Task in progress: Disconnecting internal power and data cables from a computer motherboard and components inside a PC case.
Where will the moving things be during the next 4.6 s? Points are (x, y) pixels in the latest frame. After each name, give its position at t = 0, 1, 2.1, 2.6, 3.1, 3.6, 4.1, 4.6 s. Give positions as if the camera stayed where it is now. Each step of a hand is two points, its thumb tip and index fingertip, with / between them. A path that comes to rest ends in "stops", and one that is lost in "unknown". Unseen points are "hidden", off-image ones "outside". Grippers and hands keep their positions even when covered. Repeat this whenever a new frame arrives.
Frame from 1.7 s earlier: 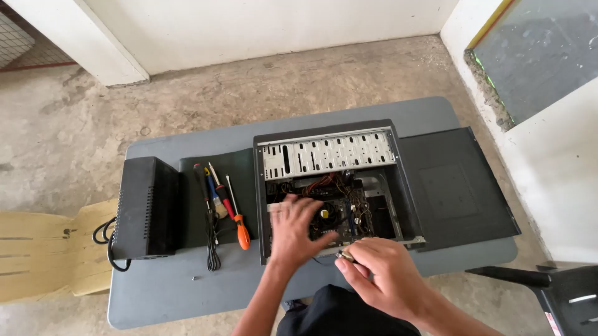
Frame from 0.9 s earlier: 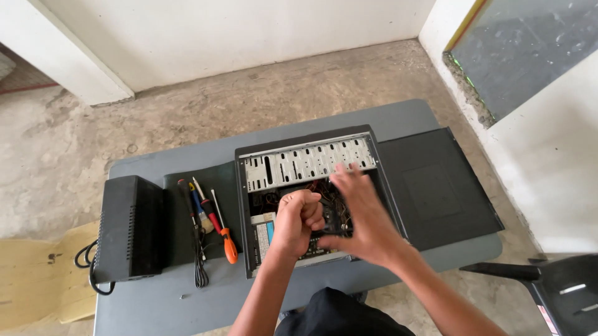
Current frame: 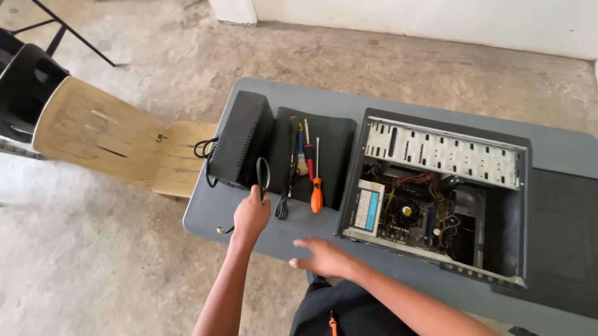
black SATA data cable: (261, 182) (250, 210) stops
left hand: (265, 199)/(260, 200) (261, 218)/(256, 215) (427, 241)/(431, 234) (403, 217)/(408, 187) (404, 211)/(405, 184) (403, 209)/(399, 179) stops
right hand: (290, 262)/(294, 242) (304, 263)/(309, 256) (424, 247)/(418, 238) (571, 256)/(568, 256) (525, 282)/(525, 272) outside (533, 232)/(564, 216) (479, 215)/(476, 213)

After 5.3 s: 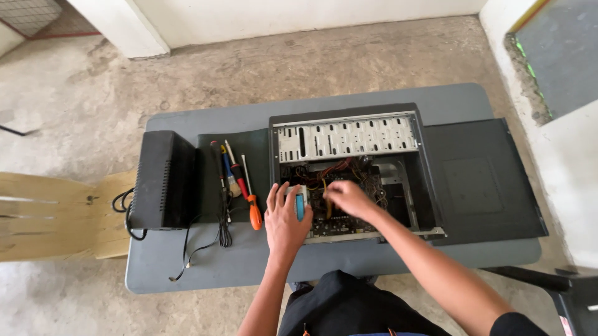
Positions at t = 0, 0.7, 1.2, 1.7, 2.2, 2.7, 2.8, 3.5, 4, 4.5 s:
right hand: (327, 198)/(324, 200) (386, 203)/(395, 205) (378, 204)/(386, 198) (393, 178)/(393, 177) (361, 178)/(368, 176) (359, 176)/(367, 186) (361, 176)/(367, 188) (363, 174)/(370, 176) (362, 175)/(369, 178) (362, 177)/(366, 188)

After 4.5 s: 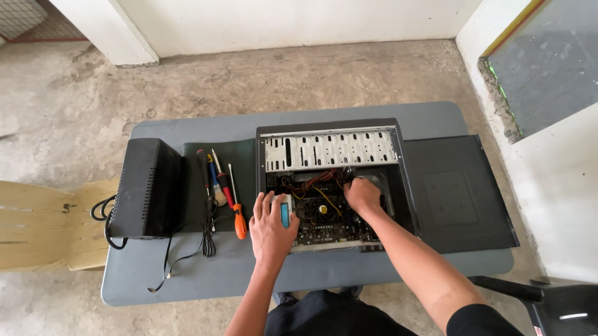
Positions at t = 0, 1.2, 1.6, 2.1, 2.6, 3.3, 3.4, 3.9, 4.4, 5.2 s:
right hand: (347, 187)/(351, 197) (347, 182)/(352, 194) (346, 183)/(354, 199) (347, 185)/(354, 200) (356, 180)/(348, 182) (355, 183)/(348, 183) (352, 182)/(345, 190) (350, 186)/(349, 199) (346, 187)/(351, 197) (348, 186)/(352, 195)

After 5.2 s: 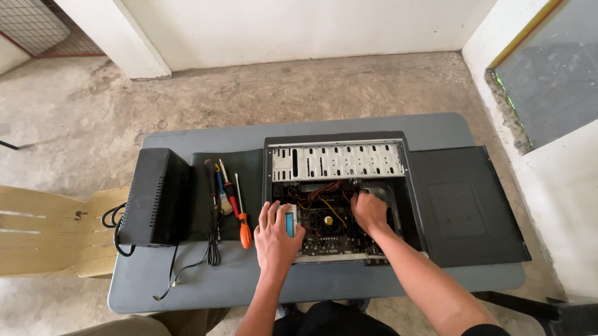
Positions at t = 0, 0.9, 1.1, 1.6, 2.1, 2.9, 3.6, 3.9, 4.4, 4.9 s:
left hand: (295, 227)/(288, 207) (295, 228)/(288, 207) (296, 228)/(289, 208) (297, 227)/(290, 207) (296, 226)/(290, 207) (297, 224)/(290, 206) (335, 198)/(325, 190) (328, 190)/(327, 193) (314, 197)/(310, 203) (320, 209)/(318, 210)
right hand: (354, 197)/(358, 206) (356, 201)/(360, 214) (356, 201)/(358, 213) (346, 204)/(354, 210) (353, 218)/(358, 223) (349, 210)/(346, 206) (346, 198)/(342, 193) (348, 198)/(345, 193) (350, 193)/(345, 191) (343, 190)/(344, 182)

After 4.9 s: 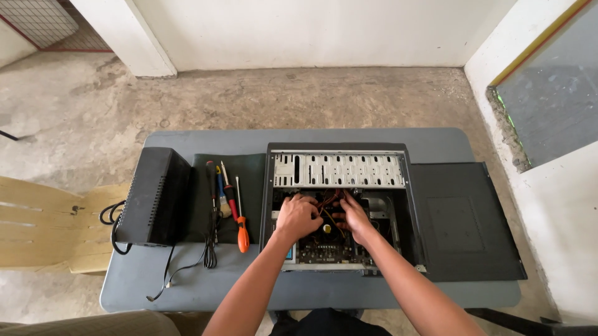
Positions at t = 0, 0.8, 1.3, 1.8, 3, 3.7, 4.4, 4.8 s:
left hand: (319, 217)/(317, 218) (320, 213)/(309, 224) (322, 216)/(320, 201) (319, 218)/(321, 203) (317, 221)/(320, 204) (319, 213)/(317, 210) (317, 205)/(318, 203) (324, 216)/(318, 203)
right hand: (343, 199)/(344, 191) (337, 196)/(343, 192) (333, 203)/(343, 195) (334, 209)/(341, 206) (339, 211)/(345, 207) (340, 212)/(341, 198) (353, 208)/(347, 203) (351, 216)/(362, 202)

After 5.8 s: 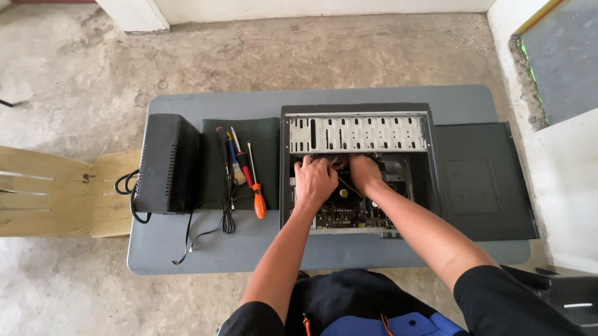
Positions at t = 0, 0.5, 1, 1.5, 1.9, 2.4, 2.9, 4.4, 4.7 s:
left hand: (329, 170)/(325, 172) (332, 169)/(328, 172) (339, 176)/(332, 176) (338, 170)/(329, 171) (337, 175)/(332, 171) (334, 177)/(330, 167) (333, 176)/(329, 166) (328, 180)/(326, 164) (330, 181)/(327, 167)
right hand: (355, 169)/(353, 168) (353, 179)/(357, 160) (398, 195)/(394, 188) (348, 175)/(346, 176) (345, 167)/(347, 167) (350, 164)/(350, 161) (349, 172)/(347, 166) (348, 161)/(349, 161) (349, 163)/(350, 164)

